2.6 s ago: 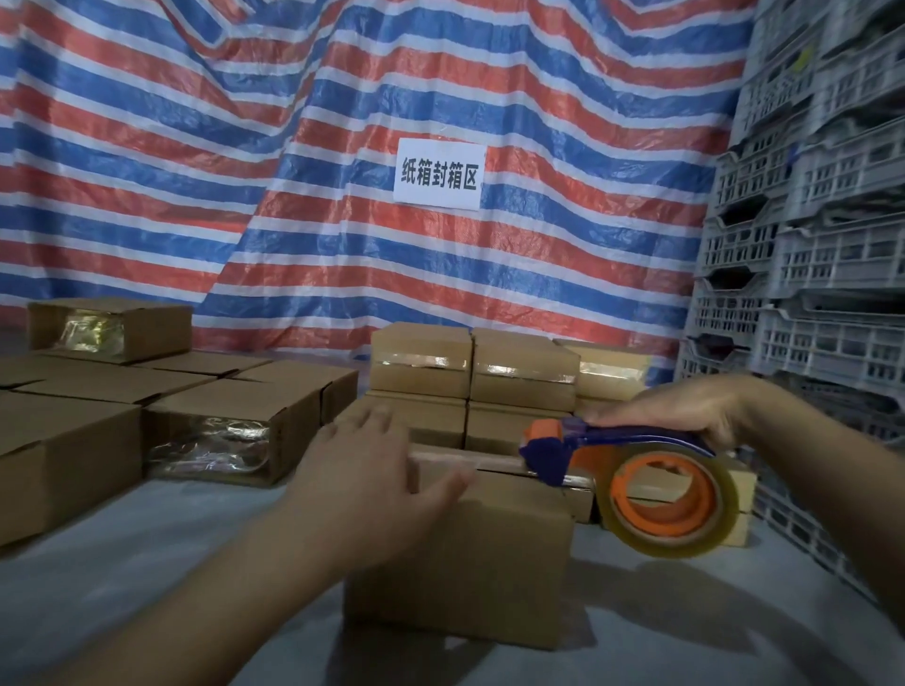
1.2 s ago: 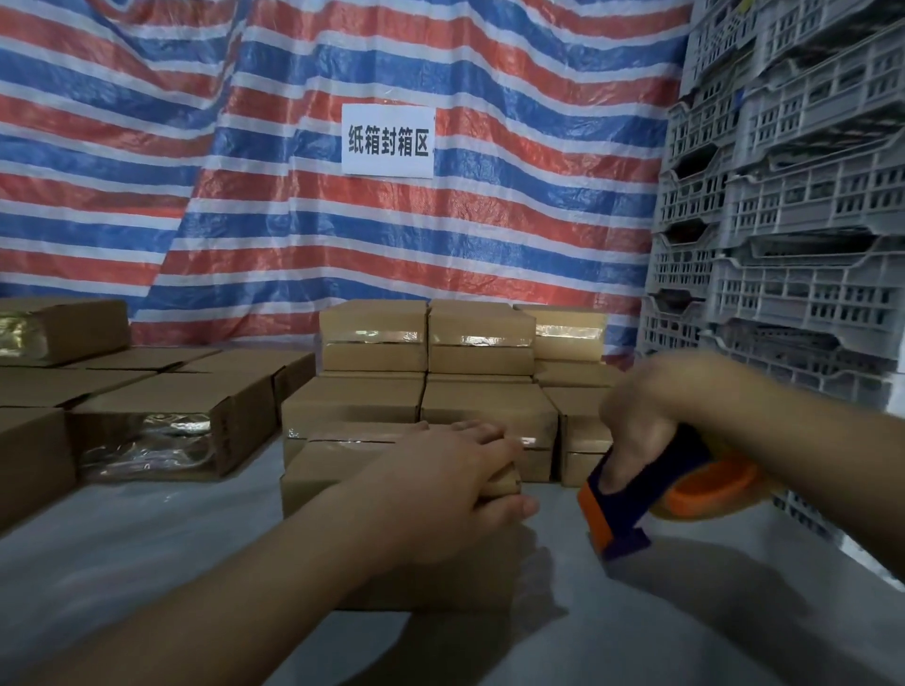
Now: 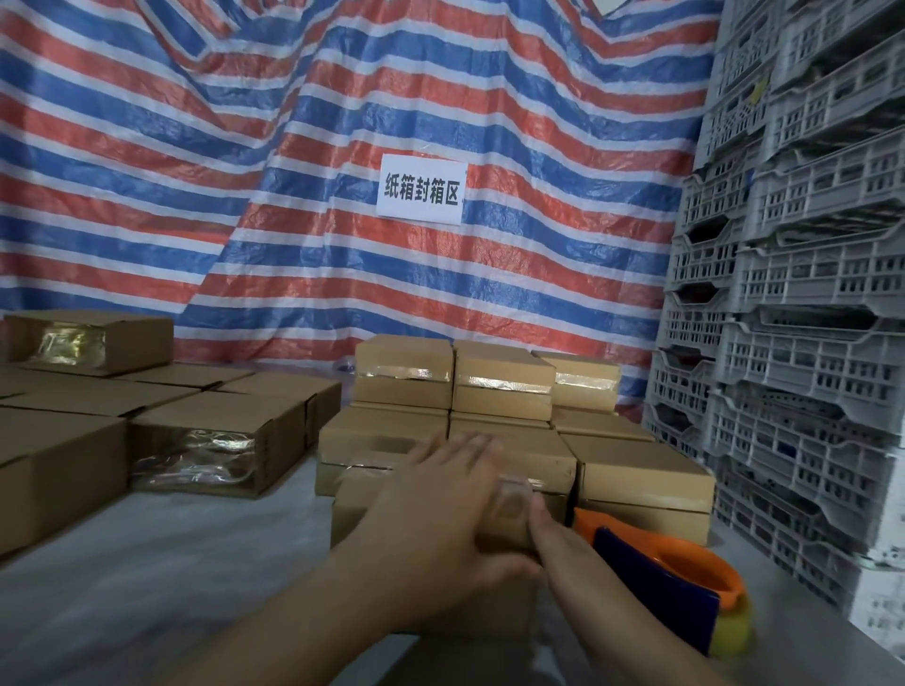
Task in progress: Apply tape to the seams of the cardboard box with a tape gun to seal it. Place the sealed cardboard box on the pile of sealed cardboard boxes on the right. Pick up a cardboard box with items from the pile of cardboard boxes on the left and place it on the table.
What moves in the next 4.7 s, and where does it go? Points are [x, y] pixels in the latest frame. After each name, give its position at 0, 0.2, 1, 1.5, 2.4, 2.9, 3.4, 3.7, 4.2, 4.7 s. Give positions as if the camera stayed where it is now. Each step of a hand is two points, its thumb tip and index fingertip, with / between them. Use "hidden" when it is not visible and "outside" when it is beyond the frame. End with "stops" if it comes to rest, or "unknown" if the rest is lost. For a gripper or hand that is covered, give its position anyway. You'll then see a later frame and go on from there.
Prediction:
brown cardboard box: [441, 549] [431, 544] [435, 545] [565, 382] [614, 383] [602, 392] stops
left hand: [538, 555]/[515, 419] [408, 520]/[373, 402] [372, 519]/[363, 476] [492, 324]/[475, 318] [582, 347]/[576, 356] [586, 368]/[563, 365] [518, 361]/[516, 370] [425, 445]/[407, 477] [203, 432]/[208, 430] [181, 442]/[208, 403]
right hand: [521, 488]/[493, 500] [513, 500]/[536, 473] [475, 549]/[510, 477] [636, 360]/[622, 356] [638, 352]/[645, 376] [641, 364]/[629, 383] [638, 347]/[636, 368] [489, 431]/[500, 457] [283, 429]/[285, 447] [241, 436]/[267, 392]

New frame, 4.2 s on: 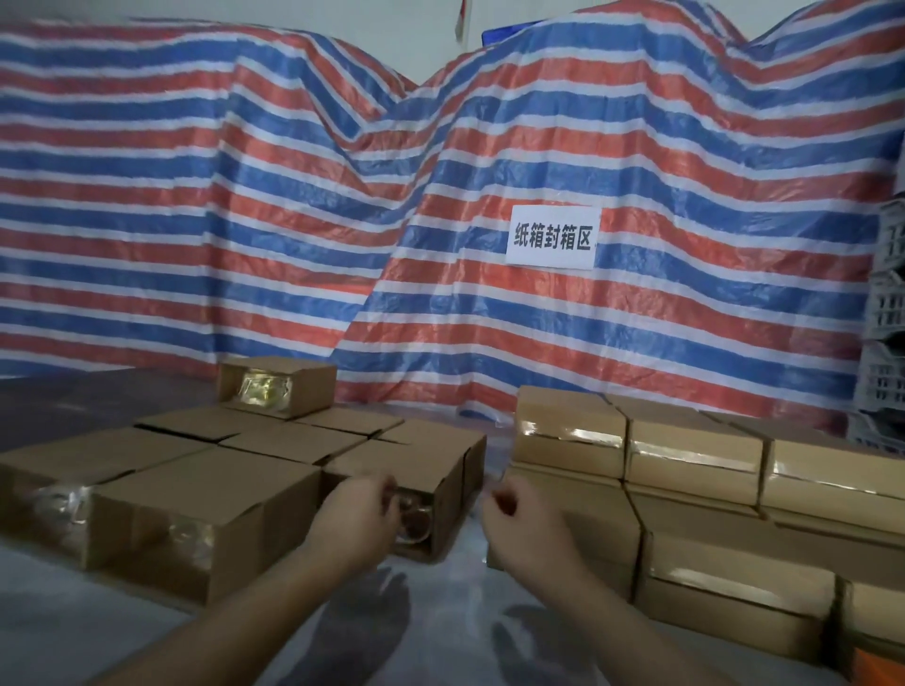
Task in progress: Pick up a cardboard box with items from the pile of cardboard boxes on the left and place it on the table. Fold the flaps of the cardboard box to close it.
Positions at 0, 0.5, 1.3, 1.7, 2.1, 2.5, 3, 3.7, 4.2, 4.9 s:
brown cardboard box: [399, 492] [397, 495] [421, 502] [502, 582] [621, 625] [700, 665] outside outside outside outside
left hand: [398, 492]/[398, 489] [360, 492]/[380, 453] [417, 425]/[416, 428] [465, 461]/[482, 466] [494, 433]/[514, 469] [545, 509]/[622, 546] [610, 531]/[612, 541] [631, 534]/[652, 492] [726, 539]/[720, 523] [646, 508]/[613, 451]
right hand: [478, 498]/[482, 519] [420, 494]/[439, 448] [493, 425]/[485, 442] [577, 479]/[577, 485] [699, 517]/[689, 537] [737, 533]/[726, 556] [785, 531]/[757, 559] [814, 528]/[779, 530] [850, 514]/[782, 604] [796, 577]/[815, 632]

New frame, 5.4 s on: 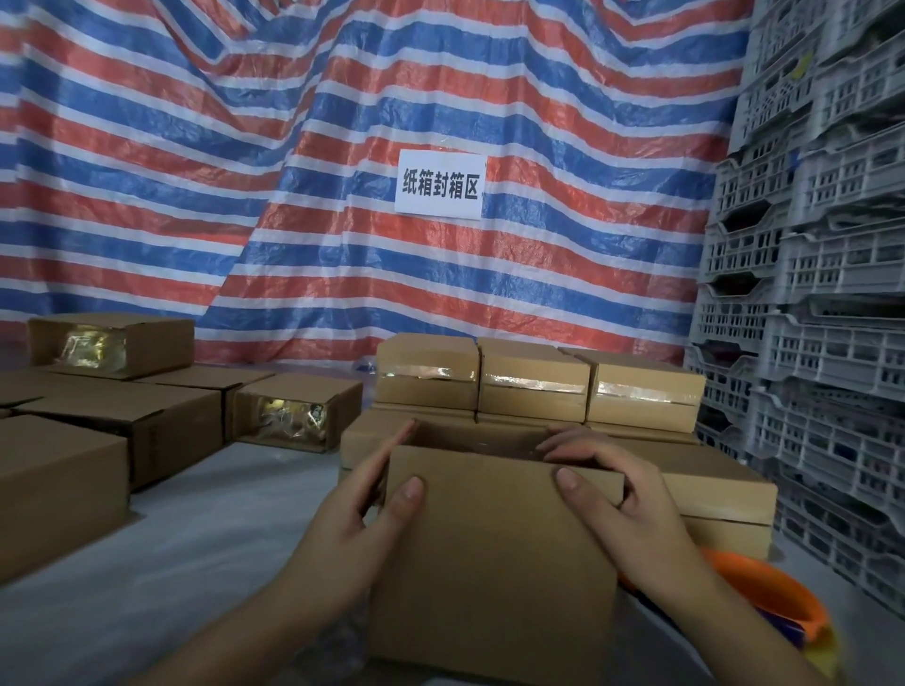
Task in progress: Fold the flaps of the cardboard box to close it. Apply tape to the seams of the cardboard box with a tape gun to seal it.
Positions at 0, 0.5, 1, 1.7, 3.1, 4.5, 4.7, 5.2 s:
orange and blue tape gun: [756, 601] [756, 601] [756, 601] [756, 601] [756, 601] [560, 404] [529, 418] [517, 421]
left hand: [412, 485]/[410, 417] [419, 453]/[429, 412] [420, 472]/[431, 478] [437, 490]/[453, 465] [508, 481]/[502, 461] [456, 412]/[490, 444] [400, 361]/[463, 421] [452, 369]/[469, 377]
right hand: [550, 472]/[537, 461] [550, 467]/[522, 473] [570, 467]/[574, 475] [553, 496]/[532, 474] [554, 481]/[539, 495] [561, 335]/[536, 371] [532, 351]/[518, 381] [522, 361]/[509, 386]

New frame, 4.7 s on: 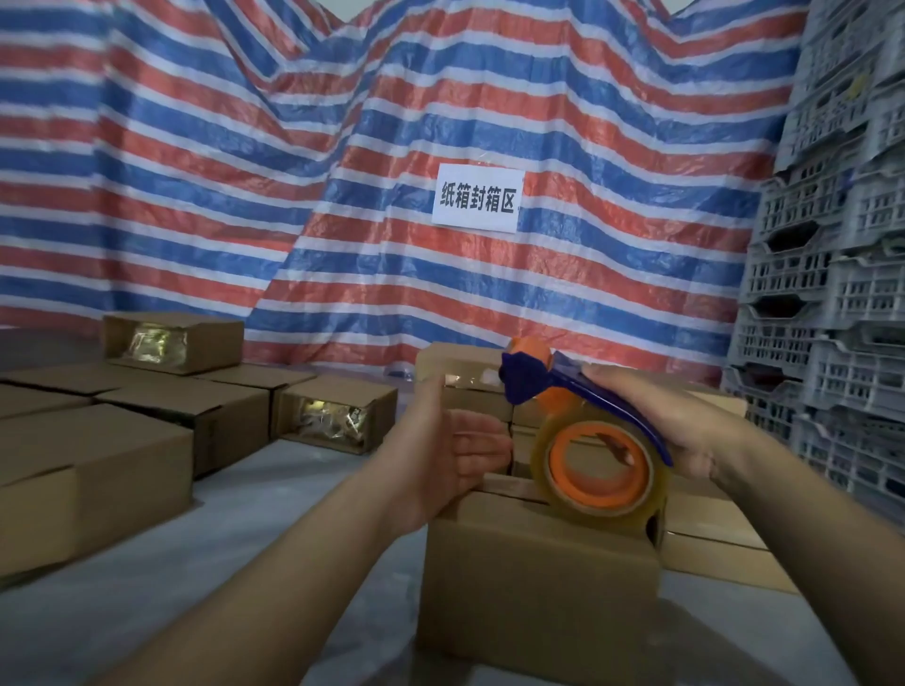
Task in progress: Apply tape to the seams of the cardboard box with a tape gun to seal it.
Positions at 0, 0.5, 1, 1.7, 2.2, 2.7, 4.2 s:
orange and blue tape gun: [587, 436] [575, 438] [598, 449] [556, 458] [551, 457] [546, 458] [754, 542]
left hand: [451, 373]/[507, 433] [500, 383]/[515, 392] [465, 439]/[470, 426] [404, 468]/[408, 477] [396, 491]/[407, 510] [425, 495]/[411, 526] [554, 493]/[514, 423]
right hand: [581, 371]/[562, 397] [570, 380]/[553, 402] [574, 386]/[569, 407] [509, 399]/[526, 423] [491, 403]/[514, 429] [487, 407]/[508, 427] [678, 470]/[679, 507]

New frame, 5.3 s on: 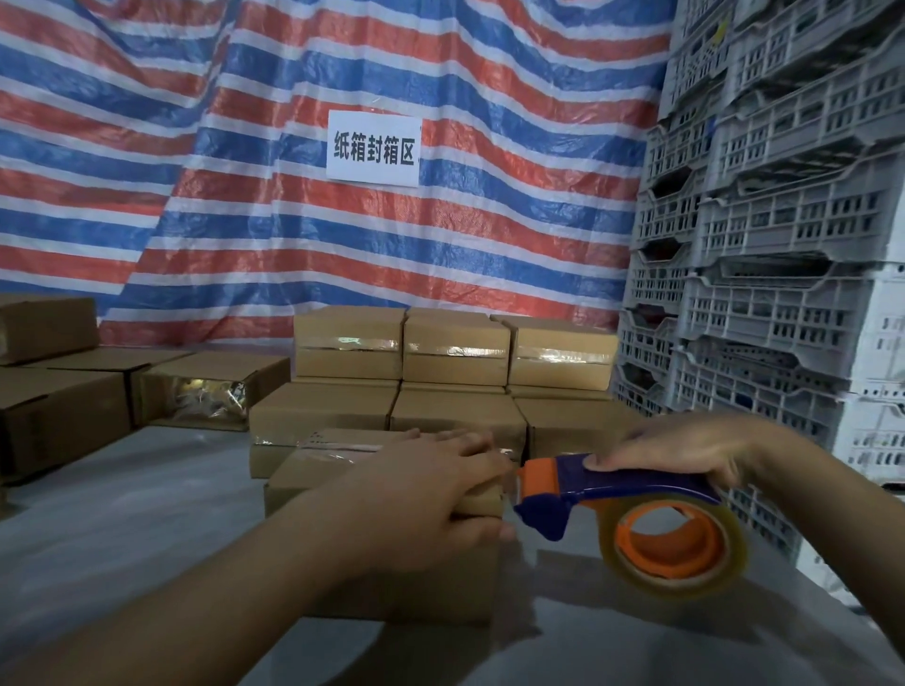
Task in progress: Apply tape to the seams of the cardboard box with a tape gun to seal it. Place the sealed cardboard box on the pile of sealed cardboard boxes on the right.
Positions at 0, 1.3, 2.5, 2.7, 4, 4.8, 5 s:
orange and blue tape gun: [639, 516] [603, 532] [647, 568] stops
brown cardboard box: [396, 545] [386, 537] [386, 524] [390, 522] [389, 516] [395, 512] [396, 512]
left hand: [511, 527]/[527, 451] [509, 525]/[517, 439] [353, 365]/[357, 350] [283, 443]/[280, 483] [290, 438]/[321, 454] [298, 429]/[311, 476] [294, 428]/[298, 467]
right hand: [580, 460]/[608, 497] [576, 511]/[637, 541] [450, 451]/[477, 411] [450, 452]/[476, 421] [484, 442]/[467, 468] [469, 442]/[465, 471] [470, 441]/[465, 474]

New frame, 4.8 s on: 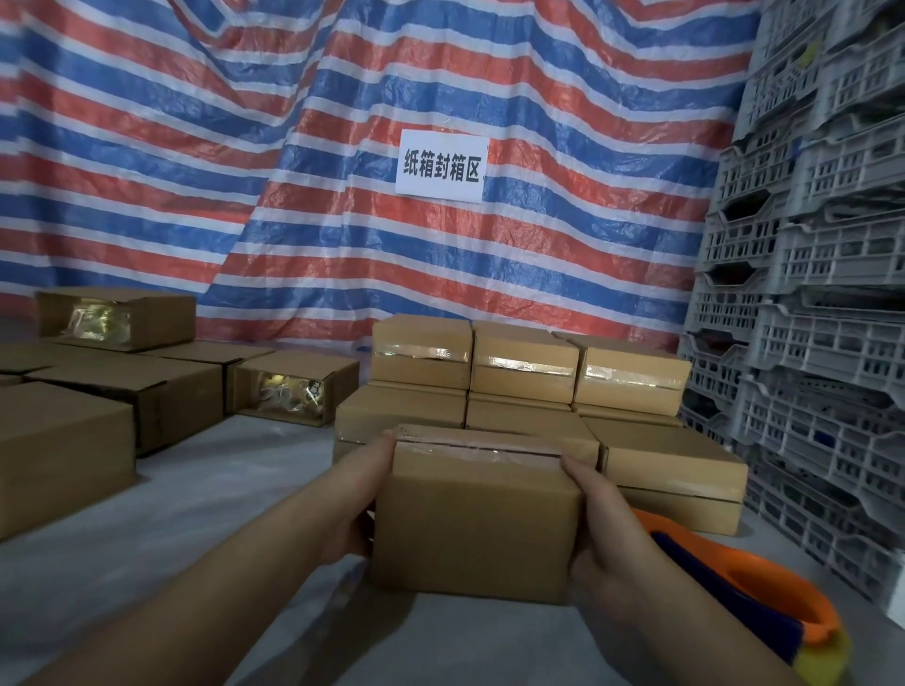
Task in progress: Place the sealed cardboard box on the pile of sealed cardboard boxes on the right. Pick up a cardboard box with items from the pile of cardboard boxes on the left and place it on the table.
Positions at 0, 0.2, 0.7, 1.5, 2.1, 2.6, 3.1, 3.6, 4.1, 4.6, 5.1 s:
brown cardboard box: [477, 516] [476, 516] [471, 517] [469, 517] [433, 347] [420, 363] [413, 373] stops
left hand: [396, 430]/[402, 474] [392, 428]/[388, 464] [399, 429]/[406, 457] [380, 436]/[379, 455] [387, 298]/[382, 303] [376, 322]/[360, 326] [350, 321]/[346, 342] [290, 318]/[293, 343] [148, 413]/[131, 443] [103, 289]/[101, 273] [139, 293]/[138, 304]
right hand: [553, 456]/[545, 484] [554, 455]/[544, 486] [547, 449]/[529, 492] [539, 463]/[525, 496] [502, 277]/[486, 330] [468, 333]/[473, 354] [474, 334]/[477, 367] [492, 339]/[489, 366] [354, 455]/[365, 485] [198, 349]/[209, 333] [191, 330]/[220, 313]

